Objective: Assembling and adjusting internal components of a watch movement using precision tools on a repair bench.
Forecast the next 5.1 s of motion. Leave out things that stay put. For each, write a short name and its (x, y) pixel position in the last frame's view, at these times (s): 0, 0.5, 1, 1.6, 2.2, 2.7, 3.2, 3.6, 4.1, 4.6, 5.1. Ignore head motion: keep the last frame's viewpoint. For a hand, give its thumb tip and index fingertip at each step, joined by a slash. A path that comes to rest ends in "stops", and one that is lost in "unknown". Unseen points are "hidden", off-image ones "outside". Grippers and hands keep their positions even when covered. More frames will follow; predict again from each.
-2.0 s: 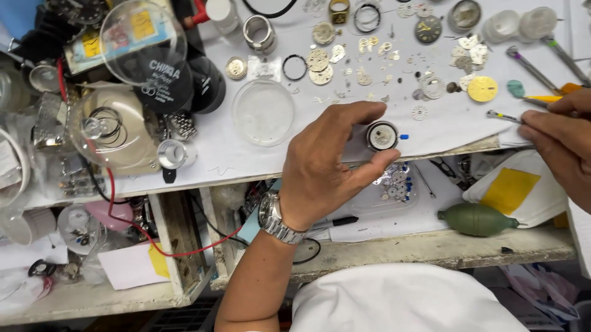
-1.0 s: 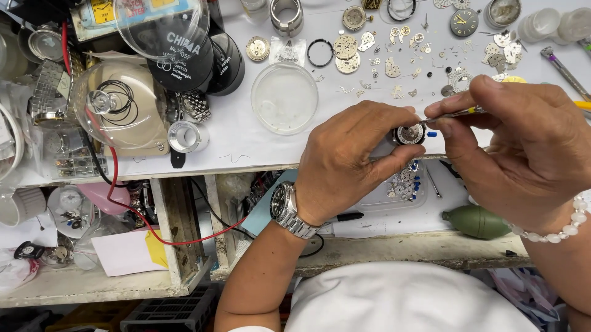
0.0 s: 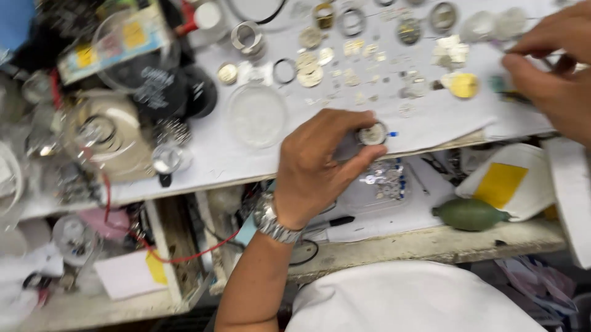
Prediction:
precision screwdriver with purple band: (489, 67) (404, 112) (398, 114) (388, 119) (380, 121) (383, 121) (387, 118) (404, 117) (398, 130) (388, 133) (385, 135)
left hand: (386, 149)/(372, 121) (380, 147)/(367, 121) (379, 147)/(367, 118) (379, 146)/(365, 120) (380, 147)/(366, 119) (379, 146)/(364, 121) (381, 146)/(365, 123) (381, 147)/(365, 120) (382, 146)/(361, 112) (380, 144)/(362, 123) (379, 143)/(362, 123)
right hand: (506, 59)/(511, 53) (396, 114)/(416, 86) (396, 114)/(409, 86) (385, 121)/(399, 100) (384, 112)/(392, 95) (383, 117)/(393, 100) (391, 113)/(397, 92) (409, 113)/(420, 84) (401, 126)/(416, 108) (399, 124)/(403, 110) (395, 124)/(397, 115)

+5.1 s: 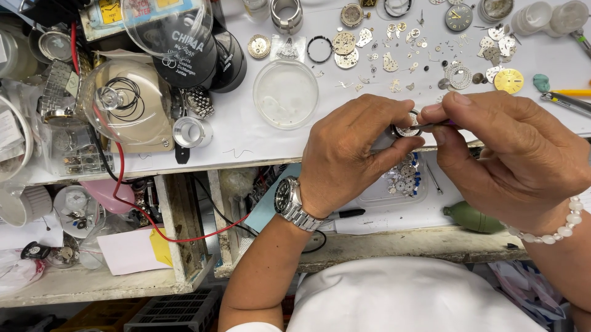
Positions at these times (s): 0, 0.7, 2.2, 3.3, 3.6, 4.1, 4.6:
watch movement in round black holder with blue stem: (406, 125) (407, 125) (406, 125) (417, 122) (423, 123) stops
precision screwdriver with purple band: (434, 124) (429, 123) (434, 121) (587, 108) (586, 77) (550, 87) (550, 87)
steel tweezers: (573, 102) (573, 102) (573, 102) (573, 102) outside outside outside
left hand: (420, 134)/(409, 110) (420, 134)/(410, 110) (420, 134)/(410, 110) (432, 138)/(414, 111) stops
right hand: (441, 115)/(454, 104) (432, 120)/(453, 101) (439, 117)/(457, 96) (589, 106)/outside outside outside outside

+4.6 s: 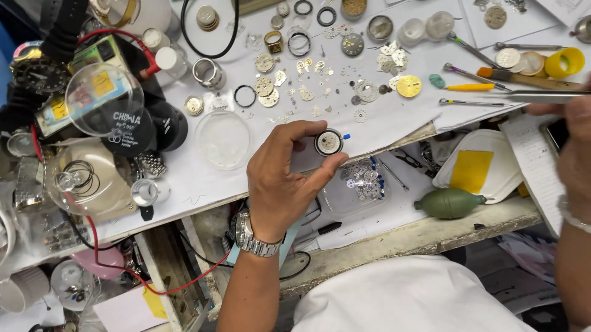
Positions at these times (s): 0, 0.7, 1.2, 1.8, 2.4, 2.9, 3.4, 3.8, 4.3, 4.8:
steel tweezers: (554, 96) (506, 89) (485, 110) (452, 142) (371, 156) (371, 156) (370, 156) (372, 157) (374, 158) (383, 146)
left hand: (342, 153)/(317, 129) (342, 153)/(316, 128) (345, 157)/(316, 129) (342, 155)/(310, 122) stops
right hand: (571, 95)/(567, 79) (543, 96)/(527, 91) unknown

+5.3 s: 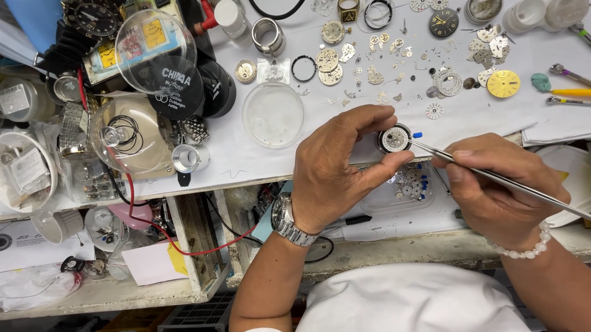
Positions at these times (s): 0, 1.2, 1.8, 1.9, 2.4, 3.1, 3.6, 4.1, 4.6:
steel tweezers: (501, 179) (500, 175) (492, 177) (492, 178) (506, 154) (473, 160) (460, 162) stops
right hand: (453, 161)/(462, 153) (453, 155)/(462, 148) (439, 156)/(446, 148) (439, 157)/(446, 149) (464, 137)/(478, 131) (433, 142)/(439, 127) (419, 143)/(427, 135) stops

